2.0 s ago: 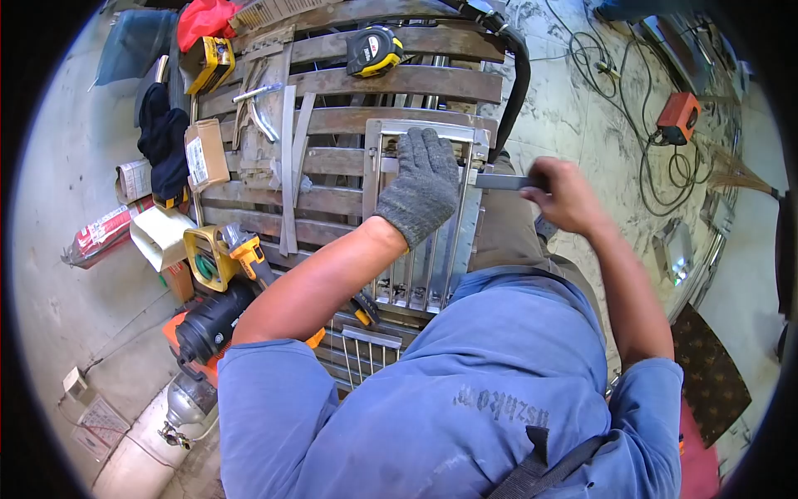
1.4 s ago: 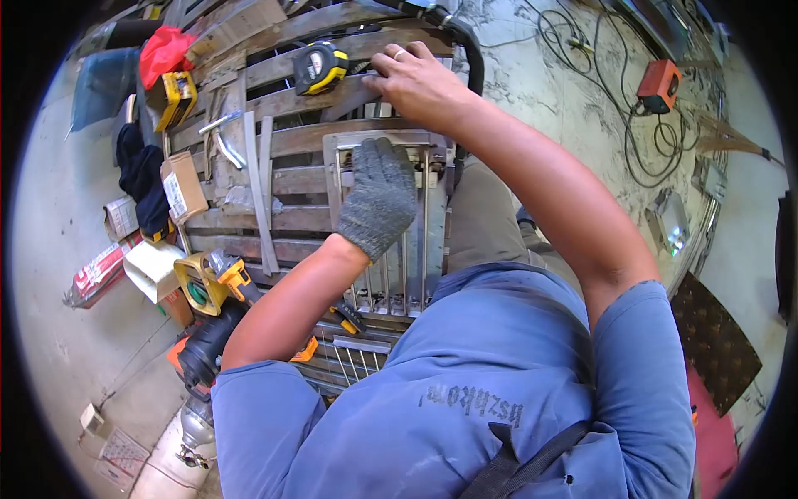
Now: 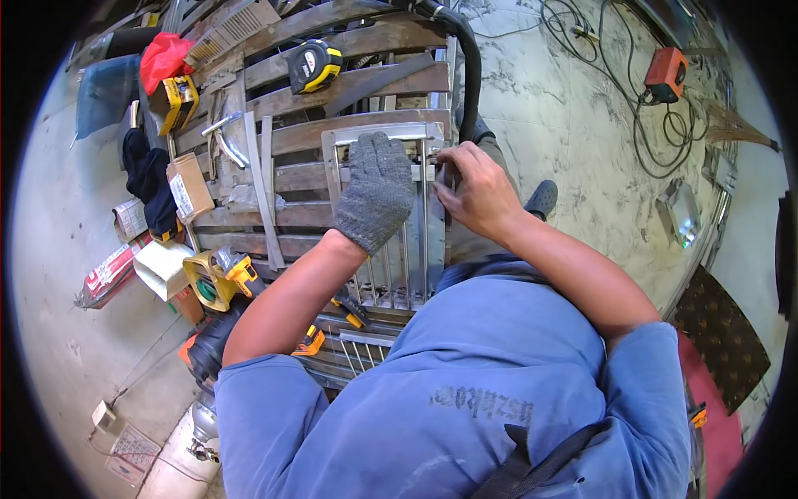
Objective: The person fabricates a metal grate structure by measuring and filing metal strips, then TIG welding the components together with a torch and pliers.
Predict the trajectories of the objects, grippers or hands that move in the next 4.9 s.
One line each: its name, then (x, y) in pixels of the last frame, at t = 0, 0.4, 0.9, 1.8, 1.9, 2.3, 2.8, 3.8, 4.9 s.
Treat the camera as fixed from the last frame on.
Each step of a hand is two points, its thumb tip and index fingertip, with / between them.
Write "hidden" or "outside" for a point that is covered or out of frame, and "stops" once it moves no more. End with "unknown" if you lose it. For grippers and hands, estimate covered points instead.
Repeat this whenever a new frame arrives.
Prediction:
black TIG welding torch: (430, 10) (430, 10) outside (507, 169) (504, 172) (504, 171) (504, 168) (503, 171) (511, 169)
right hand: (441, 184)/(440, 159) (447, 101)/(448, 64) (427, 18)/(429, 1) (528, 211)/(534, 167) (526, 211)/(529, 167) (523, 203)/(525, 158) (522, 199)/(522, 153) (522, 202)/(521, 158) (532, 201)/(534, 150)

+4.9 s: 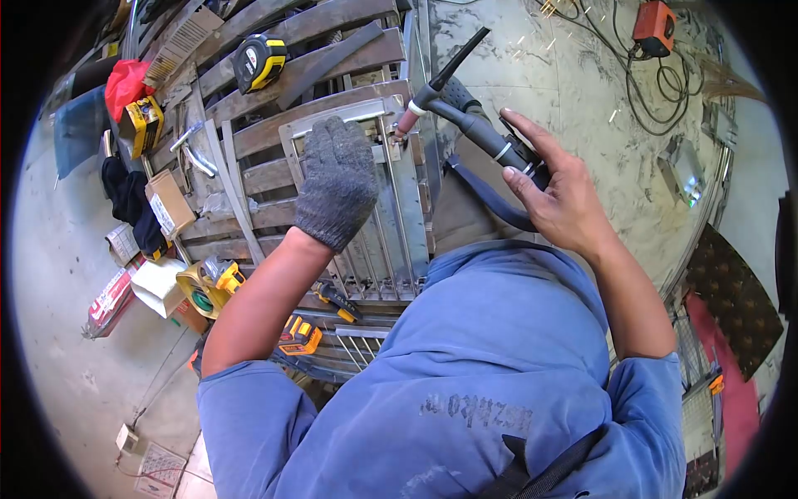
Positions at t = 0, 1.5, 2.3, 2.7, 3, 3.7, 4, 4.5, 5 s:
black TIG welding torch: (484, 135) (97, 112) (181, 123) (211, 137) (225, 124) (236, 121) (234, 125) (254, 110) (233, 140)
steel rod grate on a backing plate: (362, 202) (329, 243) (330, 228) (324, 234) (321, 226) (327, 227) (316, 238) (330, 240) (348, 237)
left hand: (356, 169)/(353, 132) (324, 193)/(296, 207) (296, 149)/(291, 200) (298, 151)/(293, 201) (303, 141)/(294, 195) (304, 140)/(299, 186) (287, 161)/(281, 198) (287, 161)/(290, 192) (302, 157)/(299, 196)
right hand: (512, 170)/(507, 109) (96, 96)/(65, 99) (169, 97)/(158, 123) (198, 114)/(190, 139) (213, 104)/(205, 127) (217, 102)/(216, 122) (212, 105)/(217, 121) (242, 92)/(238, 102) (222, 124)/(215, 144)

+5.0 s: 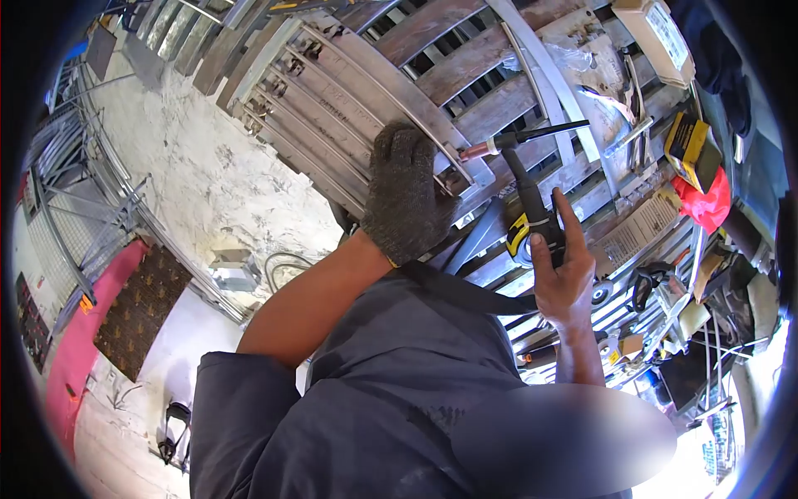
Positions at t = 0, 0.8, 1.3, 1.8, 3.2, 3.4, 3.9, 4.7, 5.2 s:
black TIG welding torch: (532, 203) (521, 181) (516, 176) (506, 180) (534, 189) (542, 191) (604, 322) (464, 443) (519, 349)
steel rod grate on a backing plate: (355, 125) (353, 133) (353, 134) (355, 136) (352, 124) (352, 120) (375, 143) (360, 150) (351, 170)
left hand: (452, 186)/(439, 140) (444, 186)/(425, 146) (438, 185)/(428, 152) (439, 180)/(430, 151) (446, 187)/(430, 132) (448, 179)/(431, 132) (435, 204)/(444, 155) (421, 168)/(422, 163) (333, 209)/(349, 182)
right hand: (540, 235)/(561, 193) (542, 218)/(547, 153) (539, 213)/(541, 144) (531, 223)/(529, 152) (550, 234)/(581, 159) (553, 237)/(591, 171) (577, 343)/(639, 341) (429, 438)/(470, 468) (492, 341)/(495, 348)

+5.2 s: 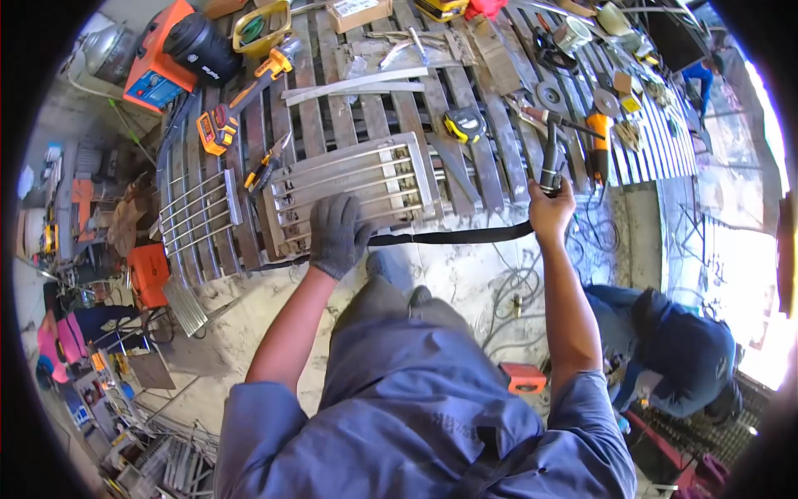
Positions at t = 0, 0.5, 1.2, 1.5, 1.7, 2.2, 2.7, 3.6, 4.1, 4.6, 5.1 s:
black TIG welding torch: (550, 160) (519, 138) (519, 155) (520, 157) (522, 153) (523, 151) (519, 151) (524, 145) stops
steel rod grate on a backing plate: (352, 195) (363, 197) (376, 206) (378, 216) (386, 223) (380, 217) (371, 220) (372, 237) (366, 234) (369, 241) (369, 230)
left hand: (369, 224)/(357, 200) (369, 227)/(358, 202) (364, 228)/(353, 203) (377, 239)/(357, 207) (378, 246)/(362, 220) (366, 239)/(356, 218) (366, 236)/(352, 221) (375, 254)/(346, 236) (369, 247)/(338, 230) (375, 255)/(340, 238) (374, 251)/(345, 223)
right hand: (535, 180)/(545, 181) (506, 160)/(528, 149) (504, 168)/(525, 150) (504, 168)/(523, 154) (509, 161)/(520, 151) (513, 160)/(522, 149) (509, 163)/(521, 153) (511, 162)/(538, 145) (512, 158)/(535, 142) (513, 159)/(539, 142) (510, 163)/(540, 147)

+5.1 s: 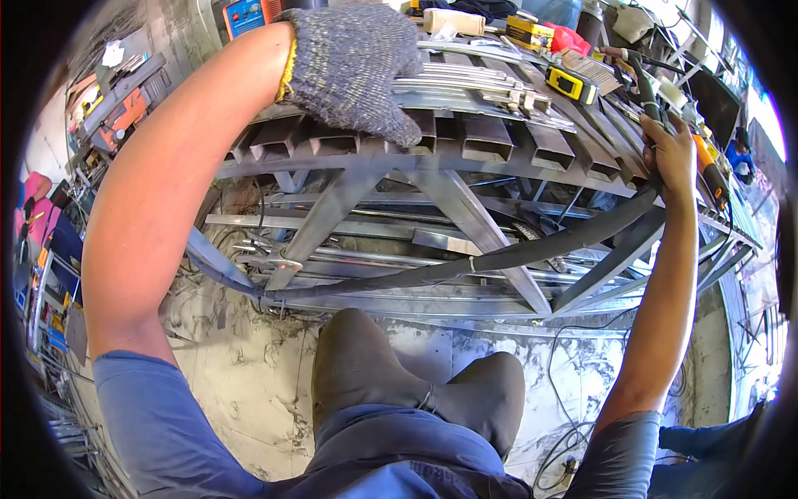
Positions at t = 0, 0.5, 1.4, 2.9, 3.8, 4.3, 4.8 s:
steel rod grate on a backing plate: (424, 85) (423, 88) (413, 100) (411, 114) (414, 106) (393, 110) (390, 112)
left hand: (417, 141)/(376, 79) (402, 129)/(398, 64) (394, 165)/(394, 90) (460, 81)/(503, 86) (367, 49)/(391, 28) (368, 73)/(351, 82) (381, 115)/(369, 94)

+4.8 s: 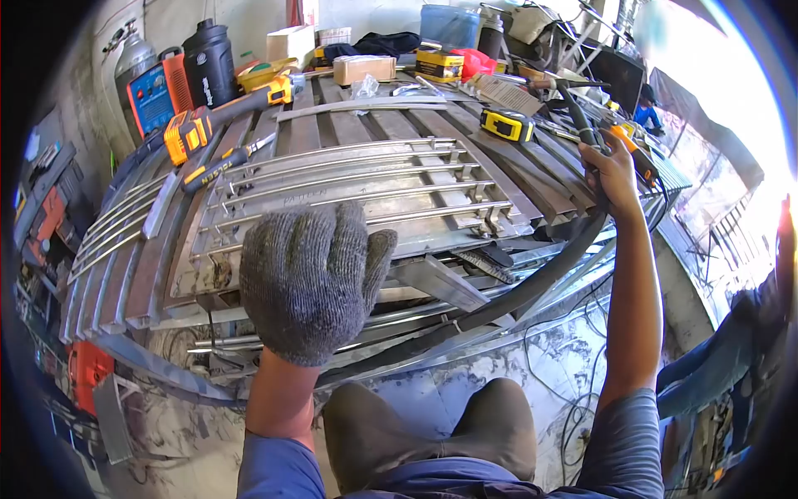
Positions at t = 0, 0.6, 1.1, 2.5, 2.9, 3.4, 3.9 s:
black TIG welding torch: (582, 125) (583, 124) (587, 118) (606, 119) (608, 125) (607, 123) (594, 82)
steel rod grate on a backing plate: (349, 206) (356, 199) (348, 221) (343, 231) (343, 231) (353, 222) (355, 225)
left hand: (365, 231)/(349, 209) (395, 260)/(342, 209) (408, 281)/(352, 208) (356, 480)/(326, 454) (351, 390)/(330, 335) (275, 229)/(290, 169) (197, 225)/(219, 170)
right hand: (581, 145)/(597, 132) (581, 147)/(599, 136) (577, 156)/(591, 146) (602, 172)/(601, 149) (601, 176)/(607, 147) (601, 173)/(618, 143) (565, 177)/(577, 128)

